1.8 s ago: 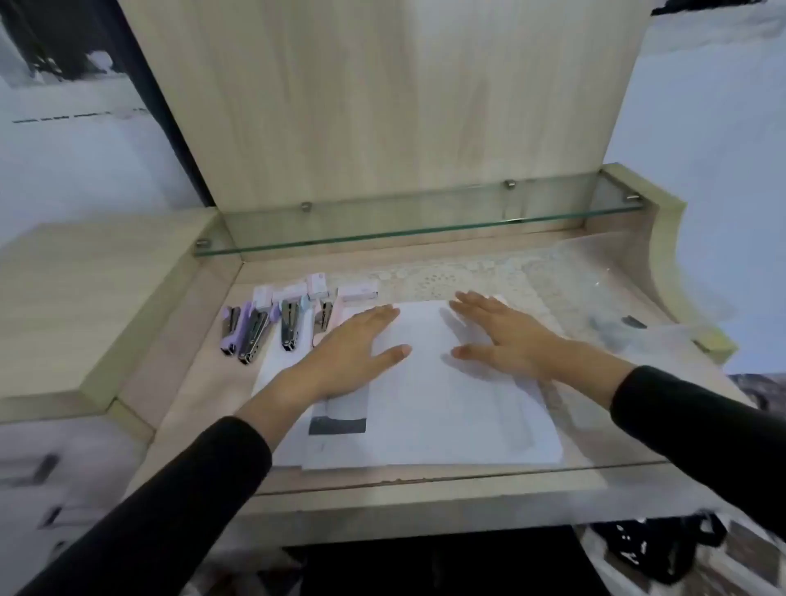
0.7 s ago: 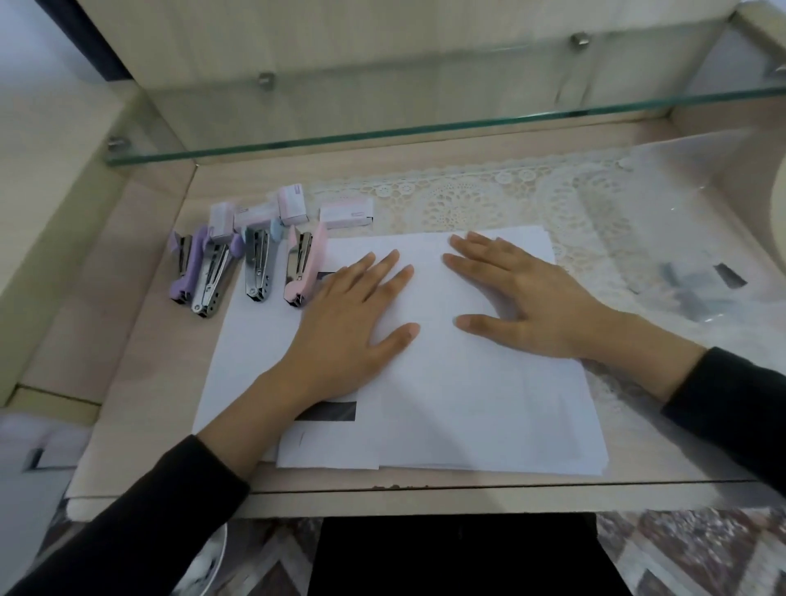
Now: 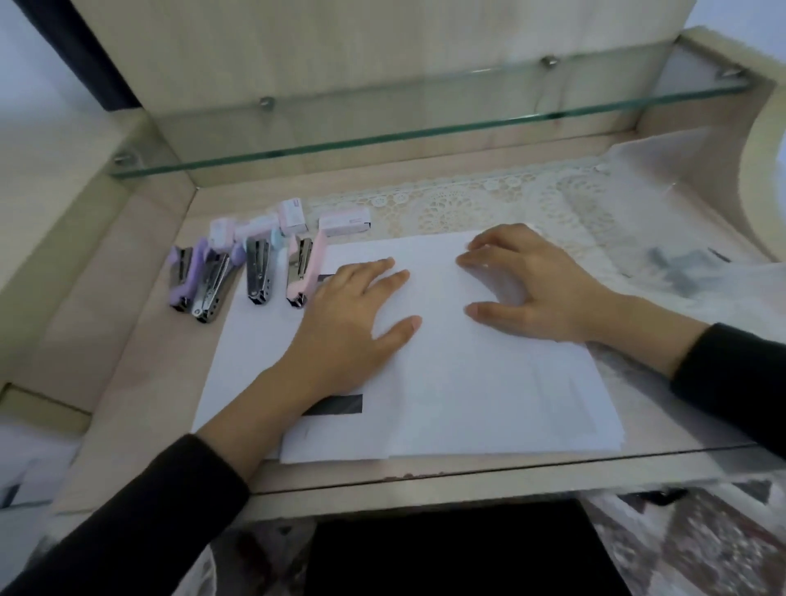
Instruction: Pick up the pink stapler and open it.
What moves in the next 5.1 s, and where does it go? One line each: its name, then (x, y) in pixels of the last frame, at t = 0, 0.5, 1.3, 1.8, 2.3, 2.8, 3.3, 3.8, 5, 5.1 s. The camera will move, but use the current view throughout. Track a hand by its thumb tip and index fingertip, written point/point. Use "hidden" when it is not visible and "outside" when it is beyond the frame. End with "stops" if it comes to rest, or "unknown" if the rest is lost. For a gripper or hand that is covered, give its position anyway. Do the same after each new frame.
pink stapler: (306, 268) (306, 268) (306, 252) (321, 229) (430, 295) (437, 300) (428, 287) (418, 295) (408, 311) (414, 309)
left hand: (416, 314)/(406, 265) (410, 306)/(405, 269) (315, 258)/(291, 235) (315, 235)/(311, 224) (423, 301)/(435, 256) (436, 311)/(440, 286) (450, 304)/(424, 270) (427, 272)/(430, 217) (368, 243)/(380, 200) (383, 235)/(396, 192)
right hand: (468, 306)/(458, 260) (454, 295)/(457, 260) (470, 285)/(467, 252) (466, 283)/(464, 244) (469, 291)/(458, 256) (460, 281)/(437, 270) (468, 255)/(456, 263) (434, 271)/(439, 250) (448, 320)/(450, 328) (452, 295)/(451, 292)

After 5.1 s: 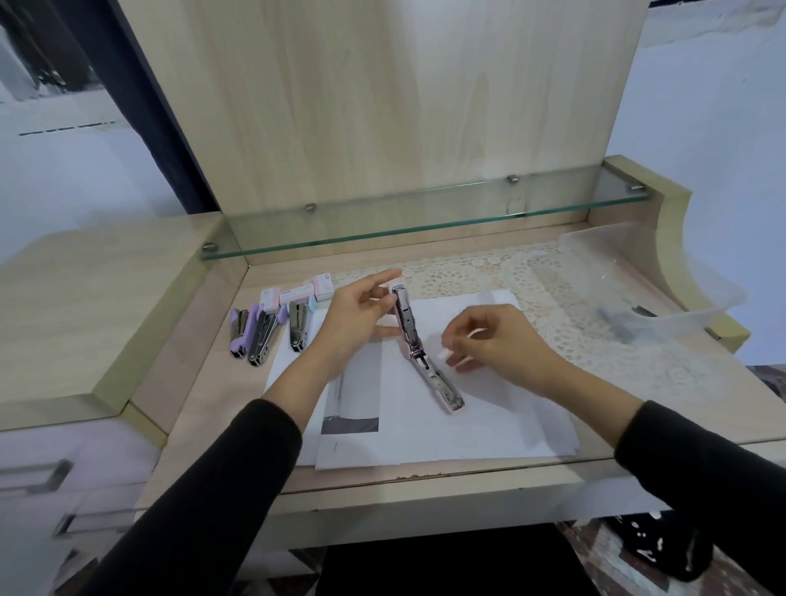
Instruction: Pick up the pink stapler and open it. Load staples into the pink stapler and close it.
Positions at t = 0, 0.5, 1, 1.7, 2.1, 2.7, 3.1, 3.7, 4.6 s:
pink stapler: (418, 353) (426, 359) (414, 363) (433, 363) (433, 364) (430, 362) (437, 361) (439, 362) (433, 360)
left hand: (395, 298)/(404, 269) (440, 316)/(434, 317) (397, 369)/(403, 351) (445, 368)/(460, 354) (441, 374)/(447, 362) (443, 370)/(449, 358) (445, 364)/(451, 355) (442, 368)/(447, 360) (446, 352)/(450, 340)
right hand: (445, 340)/(444, 337) (469, 303)/(458, 291) (475, 357)/(474, 347) (464, 364)/(463, 350) stops

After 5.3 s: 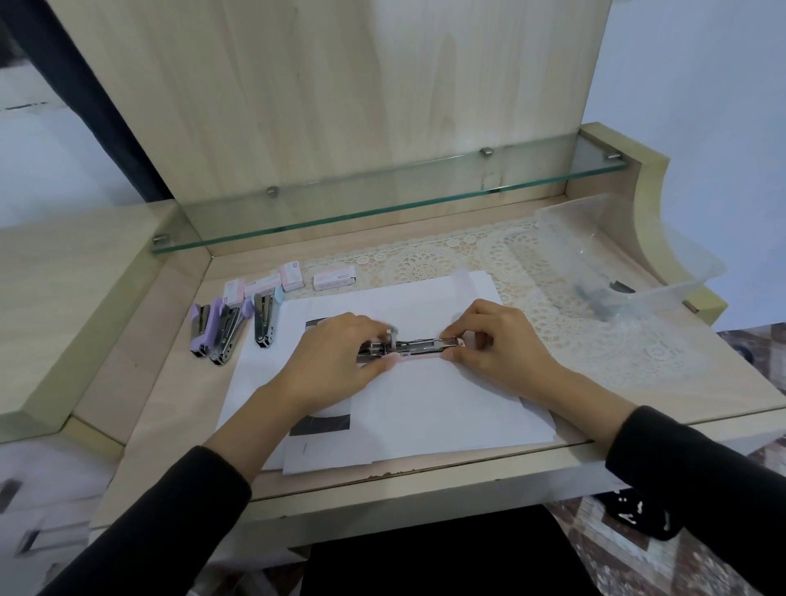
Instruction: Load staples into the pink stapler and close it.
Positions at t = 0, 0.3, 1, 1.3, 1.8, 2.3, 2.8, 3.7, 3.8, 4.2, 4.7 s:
pink stapler: (395, 348) (392, 347) (393, 346) (390, 343) (389, 340) (389, 339) stops
left hand: (399, 353)/(398, 322) (396, 358)/(398, 336) (402, 354)/(406, 328) (399, 350)/(402, 328) (397, 344)/(406, 333) (395, 343)/(401, 332) (395, 337)/(403, 329) (401, 340)/(405, 327) stops
right hand: (443, 350)/(438, 338) (448, 336)/(440, 333) (446, 337)/(438, 330) (440, 335)/(436, 334) (417, 339)/(433, 330) (443, 343)/(437, 343) (427, 342)/(406, 343) (423, 336)/(415, 325) (422, 335)/(414, 322) (424, 346)/(409, 329) (405, 338)/(405, 339)

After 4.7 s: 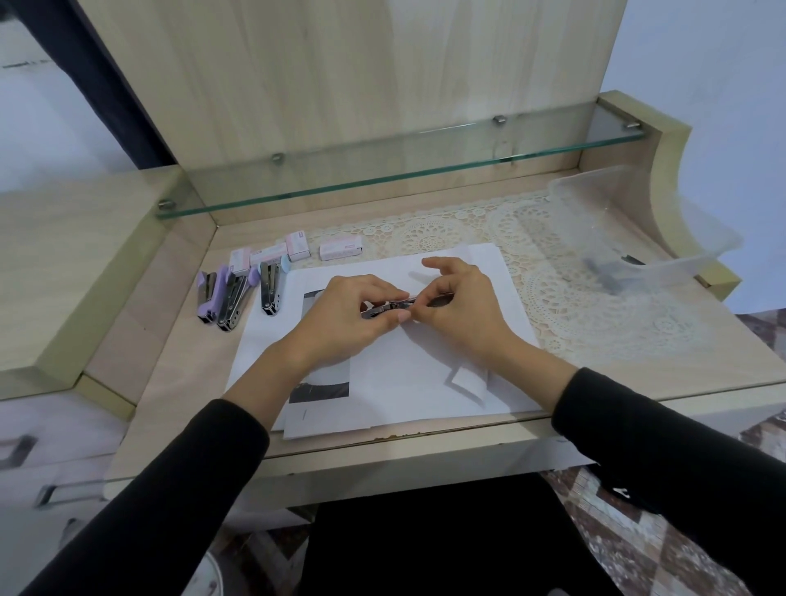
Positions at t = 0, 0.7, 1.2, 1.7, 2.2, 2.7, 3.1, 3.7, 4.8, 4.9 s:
pink stapler: (389, 307) (406, 305) (427, 302) (424, 302) (412, 301) (398, 302) (380, 300) (388, 302) stops
small pink staple box: (340, 248) (340, 248) (340, 248) (340, 248) (340, 248) (340, 248) (342, 248) (345, 248) (400, 275) (398, 279)
short staple strip: (410, 305) (468, 267) (643, 210) hidden hidden hidden hidden hidden hidden hidden
left hand: (406, 310)/(412, 296) (412, 313)/(411, 292) (422, 318)/(417, 298) (422, 319)/(418, 296) (399, 294)/(407, 291) (393, 274)/(398, 294) (363, 243)/(367, 247) (339, 250)/(341, 223) (401, 283)/(407, 248) (394, 285)/(399, 253)
right hand: (411, 308)/(412, 309) (482, 262)/(472, 243) (657, 204)/(641, 201) (602, 209)/(593, 205) (451, 301)/(439, 283) (437, 296)/(429, 282) (429, 282)/(420, 264) (455, 272)/(449, 284) (428, 287)/(424, 260) (431, 288)/(426, 261)

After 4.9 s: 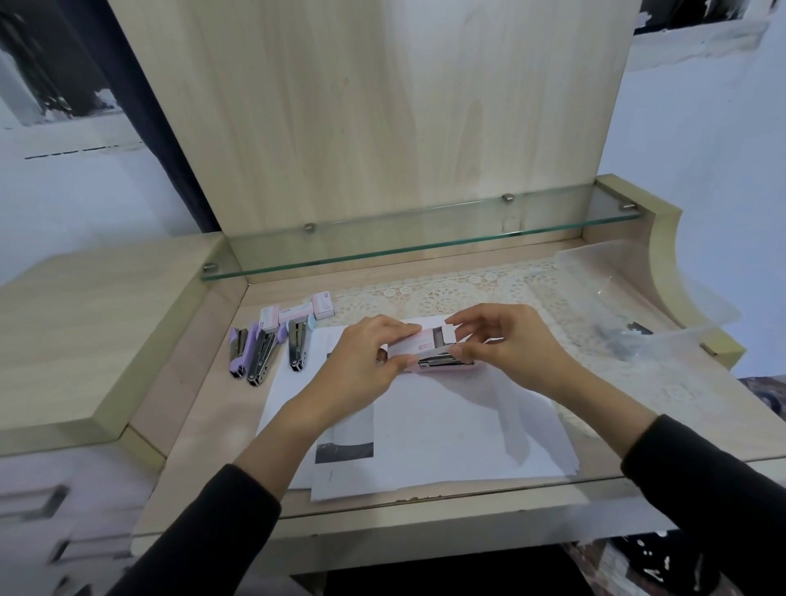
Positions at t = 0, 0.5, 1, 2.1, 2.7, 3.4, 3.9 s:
small pink staple box: (419, 342) (406, 386) (411, 413) stops
left hand: (415, 347)/(420, 317) (403, 391)/(414, 357) (431, 417)/(431, 385) (422, 417)/(427, 390) stops
right hand: (450, 351)/(446, 326) (447, 399)/(443, 372) (439, 417)/(421, 405) (448, 408)/(451, 407) (433, 406)/(449, 403) (443, 409)/(457, 405) (452, 407)/(462, 401)

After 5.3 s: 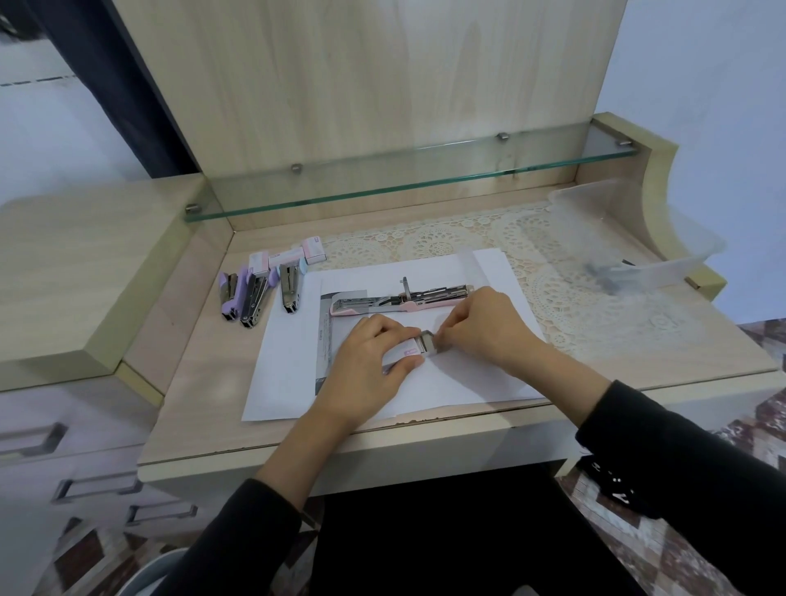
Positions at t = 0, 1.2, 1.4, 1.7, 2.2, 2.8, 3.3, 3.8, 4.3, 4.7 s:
small pink staple box: (405, 350) (402, 351) (402, 351) (403, 350) (407, 347) (395, 354) (390, 355) (357, 304) (360, 240) (358, 252)
silver staple strip: hidden (426, 334) (425, 334) (425, 334) (443, 319) (428, 317) (412, 324) (433, 302) (446, 275) (449, 268)
left hand: (420, 352)/(418, 326) (421, 351)/(415, 327) (421, 352)/(415, 326) (421, 352)/(417, 327) (426, 350)/(419, 317) (403, 355)/(401, 324) (403, 355)/(399, 322) (373, 309)/(369, 278) (364, 243)/(357, 222) (355, 248)/(352, 231)
right hand: (438, 336)/(442, 336) (419, 339)/(447, 344) (424, 337)/(440, 341) (423, 331)/(430, 331) (447, 316)/(453, 319) (430, 321)/(435, 326) (414, 328)/(419, 330) (437, 304)/(442, 307) (454, 281)/(450, 281) (449, 271)/(450, 272)

